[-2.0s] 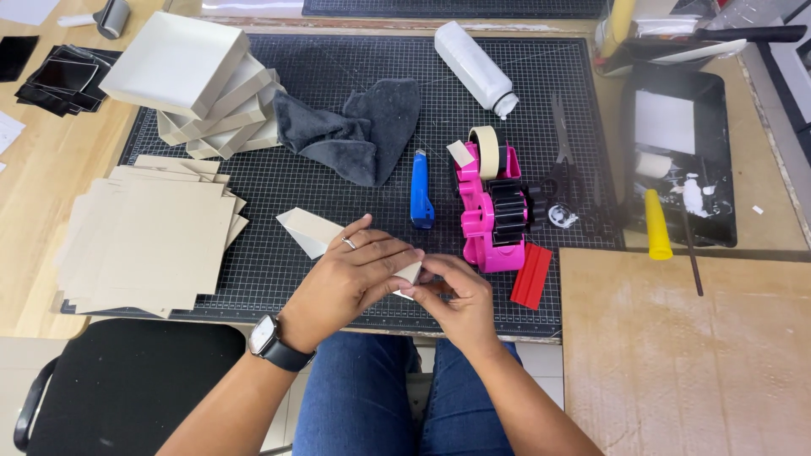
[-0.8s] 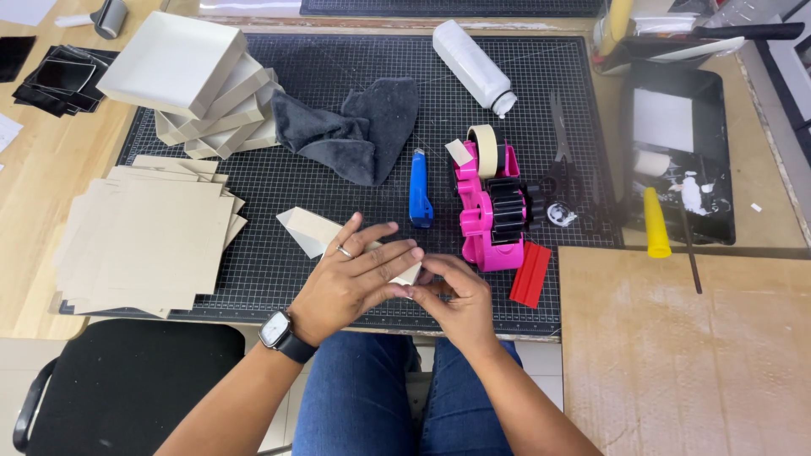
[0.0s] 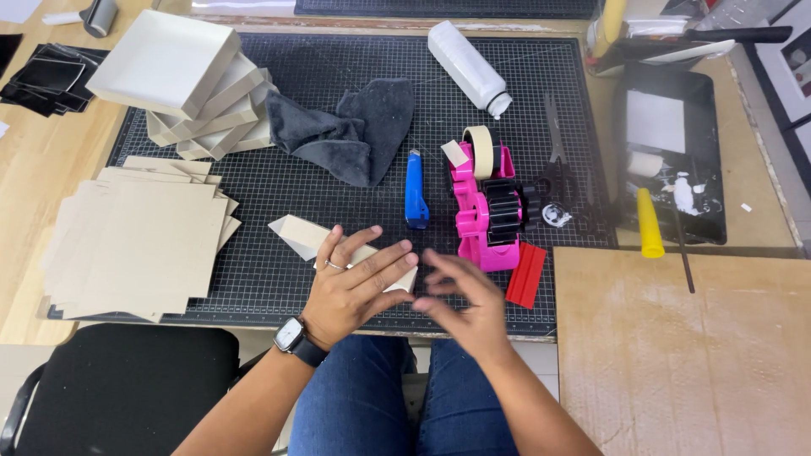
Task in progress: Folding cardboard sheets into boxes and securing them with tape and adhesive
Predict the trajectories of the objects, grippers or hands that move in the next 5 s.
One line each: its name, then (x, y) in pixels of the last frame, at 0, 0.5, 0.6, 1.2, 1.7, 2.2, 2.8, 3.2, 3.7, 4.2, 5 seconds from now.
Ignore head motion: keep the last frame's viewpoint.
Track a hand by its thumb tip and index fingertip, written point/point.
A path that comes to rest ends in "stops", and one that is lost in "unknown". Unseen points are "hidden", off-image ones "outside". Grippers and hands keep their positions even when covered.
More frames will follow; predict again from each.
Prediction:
small piece of masking tape: hidden hidden hidden (503, 228) (500, 231) (431, 277) (414, 275) (414, 278) stops
right hand: (412, 300)/(426, 257) (545, 182)/(526, 178) (537, 176)/(522, 180) (515, 161)/(522, 181) (501, 237)/(513, 229) (437, 277)/(442, 219) (414, 270)/(422, 212) (411, 271)/(420, 210) (410, 274)/(418, 209) (408, 270)/(416, 206) (414, 279)/(414, 236)

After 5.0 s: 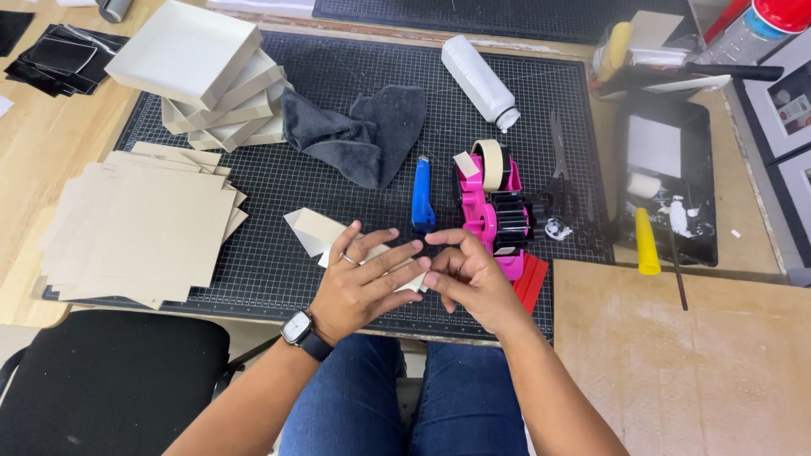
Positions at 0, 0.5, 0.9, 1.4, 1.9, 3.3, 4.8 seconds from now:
cream cardboard box: (354, 252) (353, 252) (354, 253) (354, 252) (355, 252) (406, 314) (416, 330)
red plastic squeegee: (531, 282) (531, 282) (531, 282) (531, 282) (531, 282) (536, 278) (467, 275)
left hand: (423, 292)/(429, 262) (423, 295)/(427, 263) (424, 296)/(428, 263) (423, 296)/(427, 261) (425, 300)/(426, 250) (412, 262)/(438, 241) (426, 273)/(440, 252)
right hand: (427, 279)/(429, 237) (423, 279)/(424, 250) (427, 276)/(425, 270) (414, 286)/(422, 262) (424, 270)/(423, 262) (532, 284)/(530, 272) (465, 282)/(465, 268)

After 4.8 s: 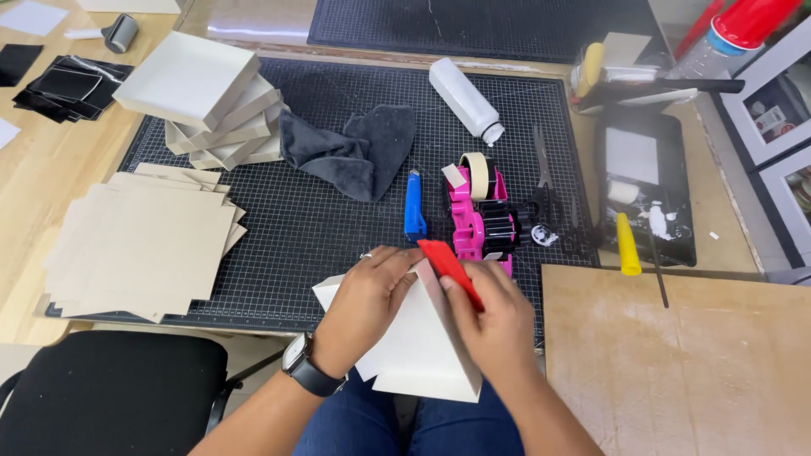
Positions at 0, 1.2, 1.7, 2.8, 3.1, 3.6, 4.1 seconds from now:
cream cardboard box: (405, 329) (375, 263) (396, 265) (366, 271) stops
red plastic squeegee: (451, 275) (523, 276) stops
thin brown glue brush: (658, 263) (658, 263) (658, 263) (689, 246) (694, 250) (694, 255) (554, 352)
left hand: (414, 275)/(427, 255) (381, 209)/(333, 159) (440, 330)/(446, 261) (435, 298)/(440, 254) (435, 294)/(440, 255) (431, 295)/(438, 258) (431, 293)/(431, 264)
right hand: (450, 281)/(450, 269) (377, 335)/(369, 328) (451, 307)/(442, 307) (681, 233)/(678, 231) (694, 244)/(680, 252) (686, 240)/(681, 248) (547, 347)/(534, 330)

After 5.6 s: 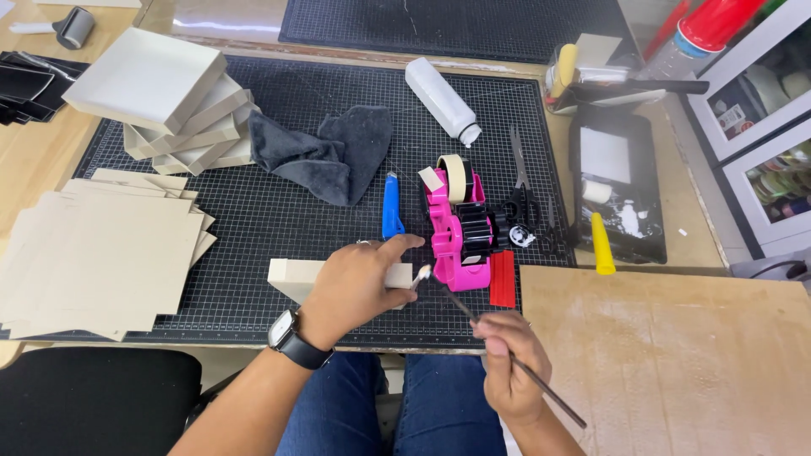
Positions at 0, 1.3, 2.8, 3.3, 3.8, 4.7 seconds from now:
cream cardboard box: (342, 281) (343, 282) (356, 282) (350, 274) (340, 266) (334, 255)
thin brown glue brush: (503, 347) (516, 341) (625, 268) stops
left hand: (412, 299)/(418, 242) (411, 302)/(418, 242) (391, 327)/(411, 293) (366, 318)/(397, 294) (362, 299)/(384, 283) (370, 313)/(374, 281)
right hand: (496, 340)/(481, 328) (507, 332)/(495, 318) (420, 332)/(420, 303) (403, 329)/(408, 321) (385, 315)/(378, 313) (370, 307)/(361, 308)

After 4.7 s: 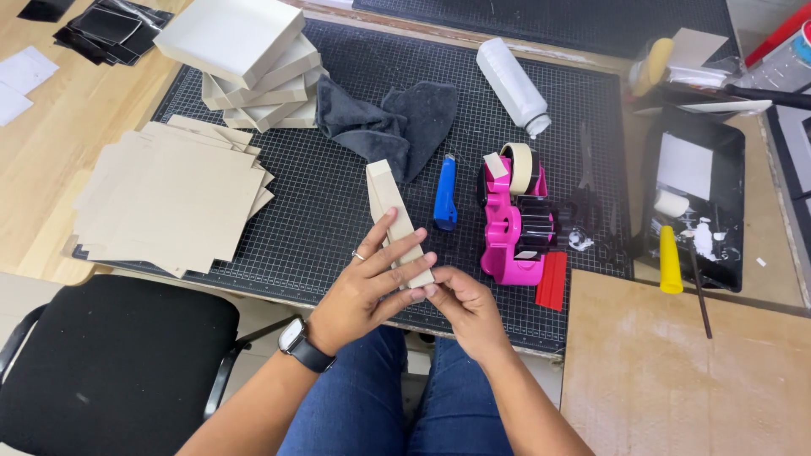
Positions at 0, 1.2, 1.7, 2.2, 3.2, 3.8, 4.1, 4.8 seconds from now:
small piece of masking tape: hidden hidden hidden (532, 237) (444, 297) (425, 286) stops
right hand: (425, 285)/(415, 285) (427, 285)/(421, 279) (579, 217)/(571, 203) (551, 192)/(545, 201) (447, 304)/(472, 249) (434, 282)/(458, 269) (431, 281)/(457, 271) (429, 291)/(446, 268)

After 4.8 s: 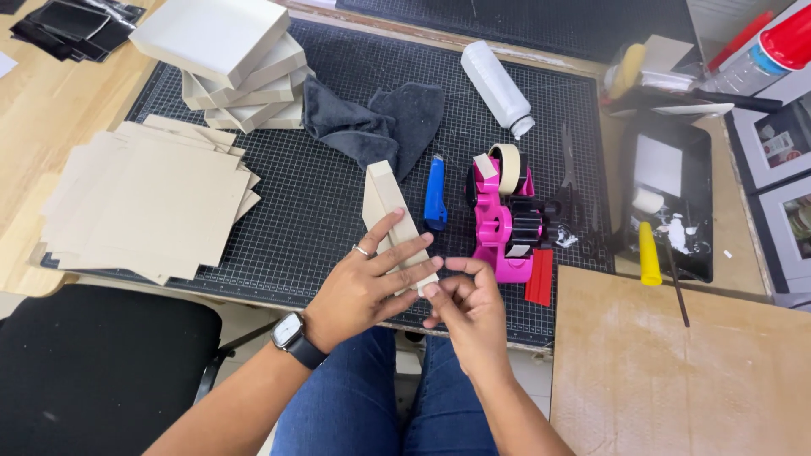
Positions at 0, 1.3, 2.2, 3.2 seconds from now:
cream cardboard box: (398, 228) (399, 227) (353, 249) (408, 229)
left hand: (420, 291)/(437, 263) (422, 290)/(443, 251) (306, 253)/(245, 215) (374, 297)/(340, 244)
right hand: (429, 288)/(446, 265) (421, 290)/(420, 287) (408, 318)/(391, 313) (455, 261)/(453, 266)

